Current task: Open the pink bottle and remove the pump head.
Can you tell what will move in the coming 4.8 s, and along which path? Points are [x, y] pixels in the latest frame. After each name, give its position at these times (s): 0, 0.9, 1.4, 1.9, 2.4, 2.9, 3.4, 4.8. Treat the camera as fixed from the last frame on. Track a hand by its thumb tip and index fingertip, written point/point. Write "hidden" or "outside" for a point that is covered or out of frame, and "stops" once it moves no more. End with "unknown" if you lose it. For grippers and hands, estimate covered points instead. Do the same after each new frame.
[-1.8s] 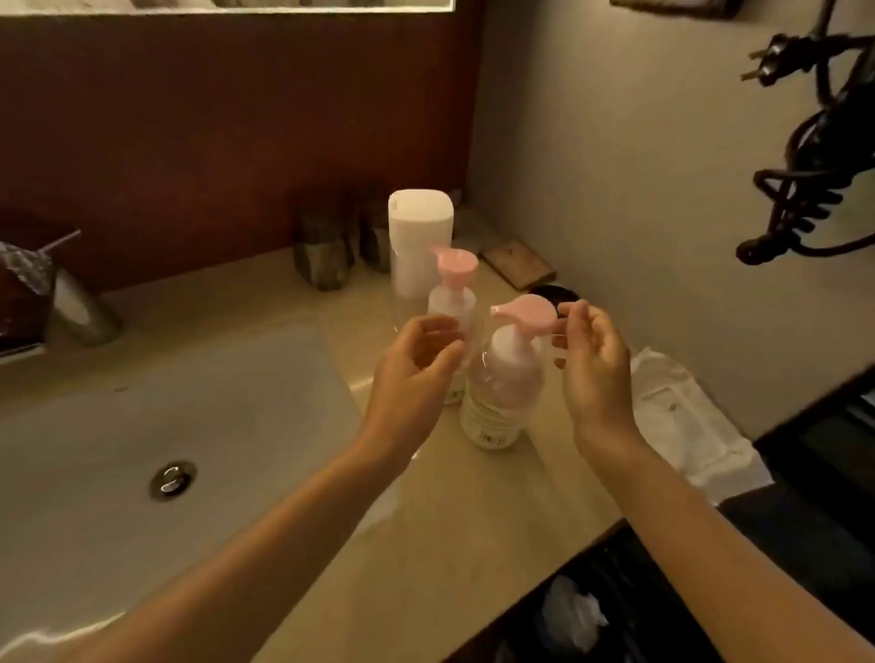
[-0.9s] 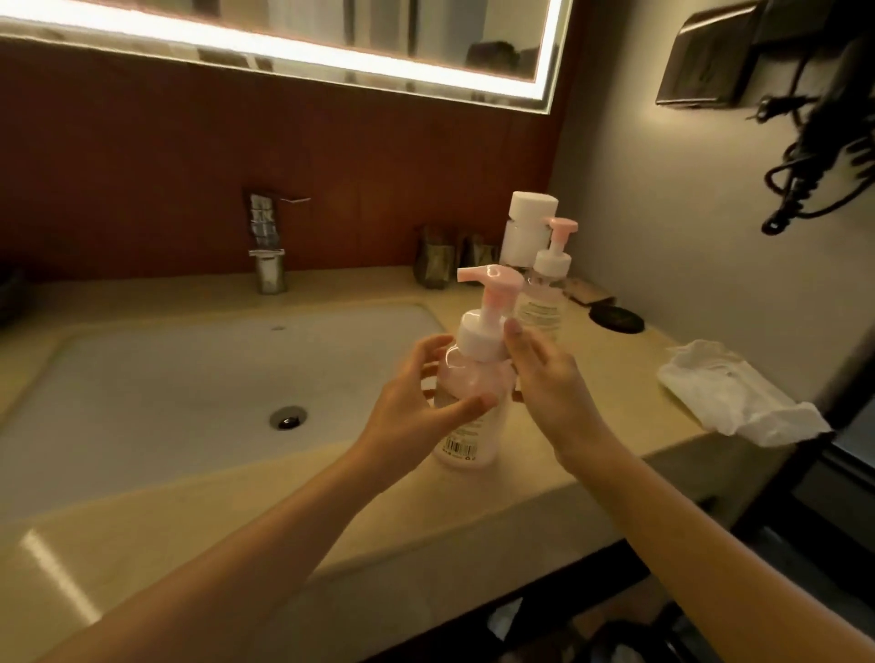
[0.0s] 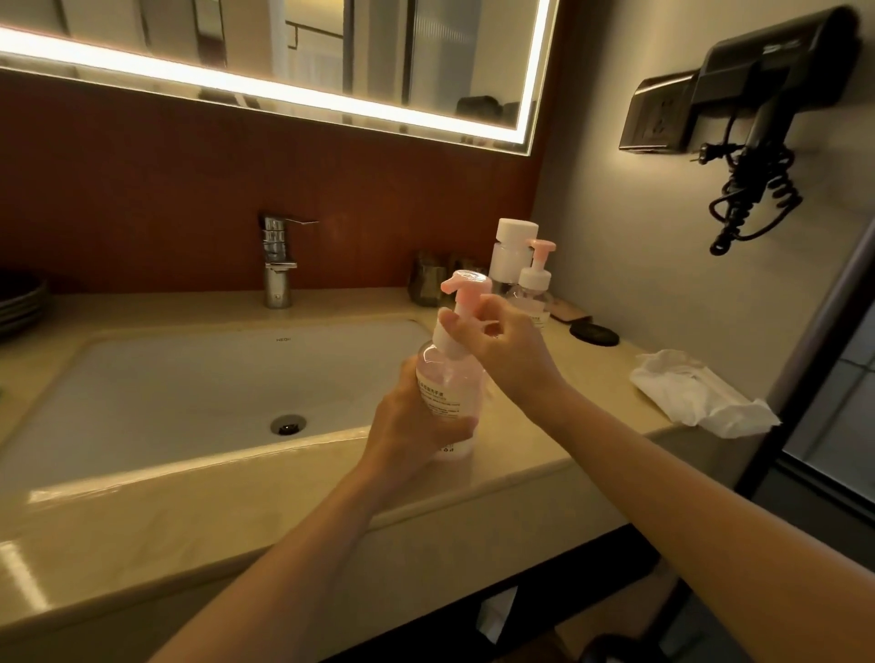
right hand: [440, 308]/[457, 294] [446, 313]/[462, 290] [445, 315]/[456, 295] [445, 315]/[458, 295] [450, 310]/[454, 297] [451, 315]/[464, 292] [459, 314]/[467, 293] [443, 320]/[460, 295]

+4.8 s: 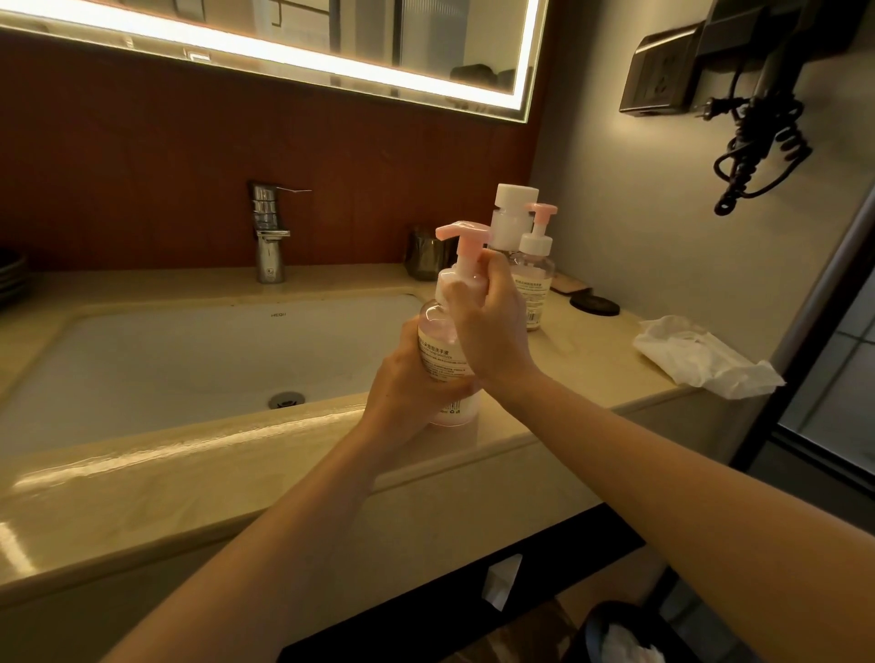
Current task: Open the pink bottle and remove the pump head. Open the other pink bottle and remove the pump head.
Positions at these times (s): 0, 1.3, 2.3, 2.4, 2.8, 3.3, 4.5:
pink bottle: [448, 364] [448, 364] [559, 327] [579, 322] [604, 305] stops
pink pump head: [465, 264] [465, 262] [644, 307] [635, 324] [611, 324] [607, 337] [616, 334]
pink bottle: [530, 288] [530, 288] [530, 288] [530, 288] [530, 288] [524, 294] [513, 319]
pink pump head: [539, 230] [539, 230] [539, 230] [539, 230] [539, 230] [538, 232] [527, 246]
left hand: [482, 378]/[440, 321] [481, 377]/[442, 319] [577, 355]/[531, 299] [594, 347]/[551, 297] [582, 314]/[549, 282] [545, 294]/[508, 266] [538, 320]/[501, 288]
right hand: [446, 275]/[463, 252] [436, 281]/[479, 251] [632, 299]/[641, 310] [625, 312]/[629, 328] [606, 309]/[605, 337] [608, 298]/[610, 313] [641, 277]/[633, 285]

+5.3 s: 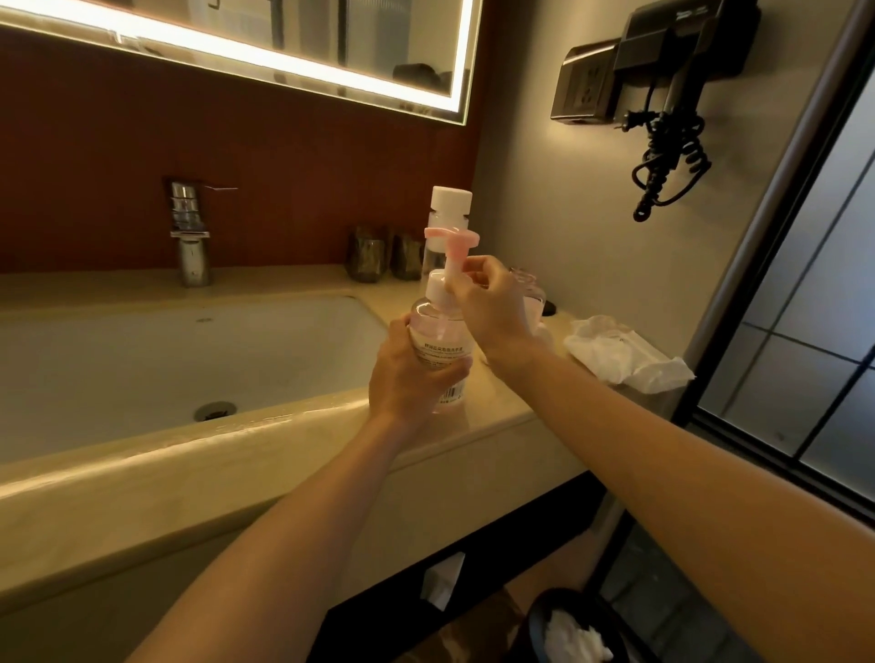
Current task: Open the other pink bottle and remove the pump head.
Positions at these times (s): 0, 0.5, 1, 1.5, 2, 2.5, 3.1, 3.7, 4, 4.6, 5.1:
right hand: [446, 267]/[455, 258] [445, 255]/[463, 243] [427, 259]/[457, 248] [430, 254]/[450, 248] [424, 254]/[457, 240] [423, 259]/[457, 246] [425, 262]/[469, 254] [415, 268]/[459, 250] [419, 270]/[470, 246] [437, 269]/[465, 254] [437, 274]/[463, 251]

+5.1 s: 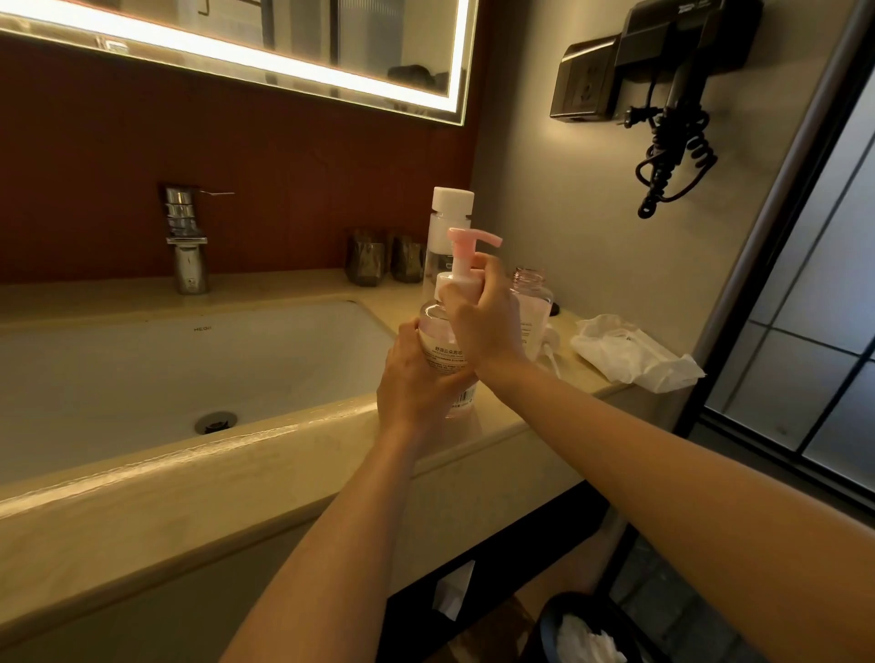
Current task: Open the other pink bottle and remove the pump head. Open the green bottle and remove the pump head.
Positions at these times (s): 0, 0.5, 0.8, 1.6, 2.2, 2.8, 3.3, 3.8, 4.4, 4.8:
pink bottle: [447, 354] [446, 357] [445, 355] [467, 343] [490, 299] [499, 285] [499, 285] hidden hidden hidden
pink pump head: [462, 268] [464, 270] [460, 270] [636, 226] [569, 318] [584, 337] hidden hidden hidden hidden
left hand: [484, 363]/[427, 319] [487, 360]/[427, 316] [487, 361]/[429, 316] [491, 363]/[440, 319] [499, 319]/[458, 294] [469, 281]/[433, 267] [281, 237]/[261, 235] outside outside outside
right hand: [445, 276]/[470, 251] [438, 265]/[478, 247] [436, 280]/[471, 257] [632, 208]/[655, 216] [553, 314]/[559, 337] [574, 257]/[572, 269] [370, 208]/[374, 219] outside outside unknown

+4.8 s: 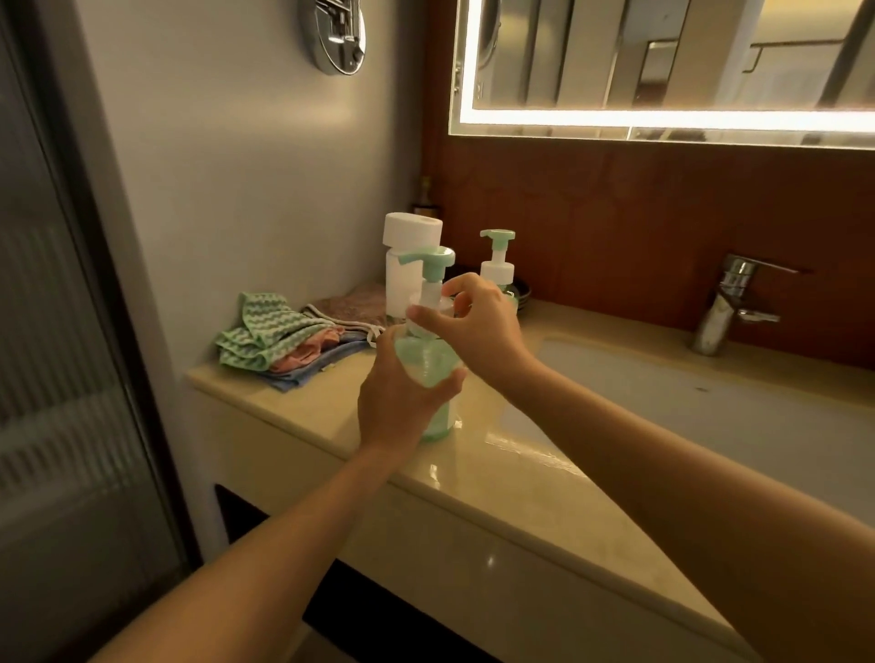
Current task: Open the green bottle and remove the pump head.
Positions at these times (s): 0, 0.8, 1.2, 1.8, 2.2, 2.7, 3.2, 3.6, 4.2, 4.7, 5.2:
right hand: [406, 300]/[438, 282] [401, 308]/[422, 278] [397, 304]/[431, 279] [412, 305]/[436, 275] [405, 305]/[438, 284] [402, 306]/[433, 283] [407, 300]/[435, 275] [405, 296]/[435, 265] [419, 293]/[439, 267] [411, 295]/[433, 262] [407, 302]/[431, 266]

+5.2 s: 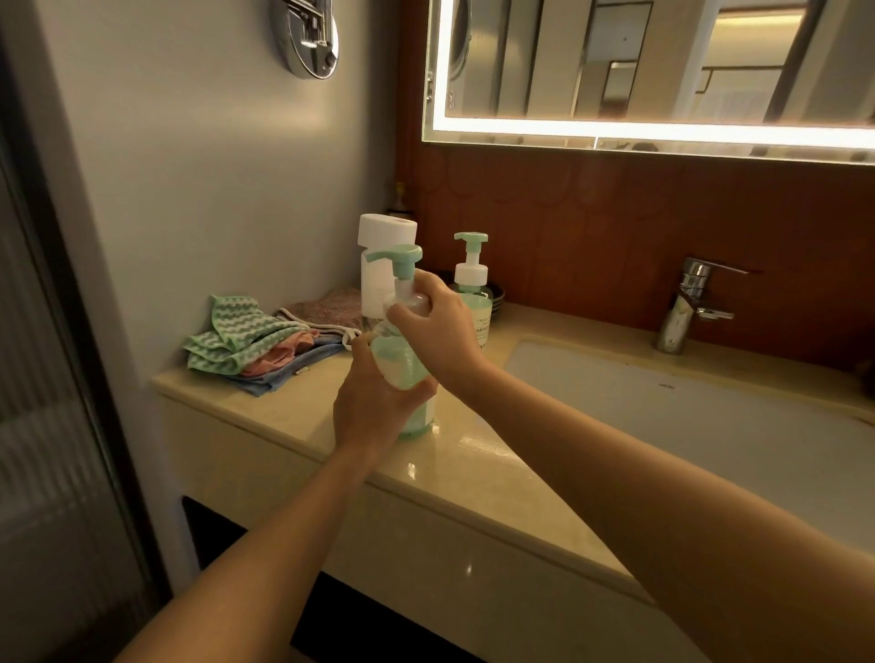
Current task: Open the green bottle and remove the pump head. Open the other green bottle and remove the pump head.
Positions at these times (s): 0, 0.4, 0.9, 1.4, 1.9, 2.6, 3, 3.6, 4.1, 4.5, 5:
green bottle: [403, 376] [403, 376] [402, 377] [402, 377] [400, 379] [401, 376] [401, 376] [392, 367] [377, 354] stops
green pump head: [403, 286] [403, 285] [406, 285] [406, 286] [405, 285] [399, 284] [401, 284] [543, 194] [425, 345] [419, 351] [422, 357]
left hand: [441, 374]/[379, 334] [438, 373]/[380, 335] [439, 373]/[381, 335] [438, 370]/[380, 333] [436, 372]/[375, 331] [437, 373]/[375, 331] [439, 373]/[375, 330] [436, 362]/[367, 320] [408, 350]/[342, 313] [397, 340]/[333, 314] [401, 343]/[336, 313]
right hand: [383, 301]/[407, 266] [397, 291]/[414, 263] [400, 286]/[424, 256] [404, 284]/[422, 259] [383, 290]/[408, 265] [375, 295]/[411, 265] [374, 315]/[416, 271] [513, 202]/[530, 203] [409, 345]/[431, 356] [421, 326]/[433, 351] [442, 298]/[495, 277]

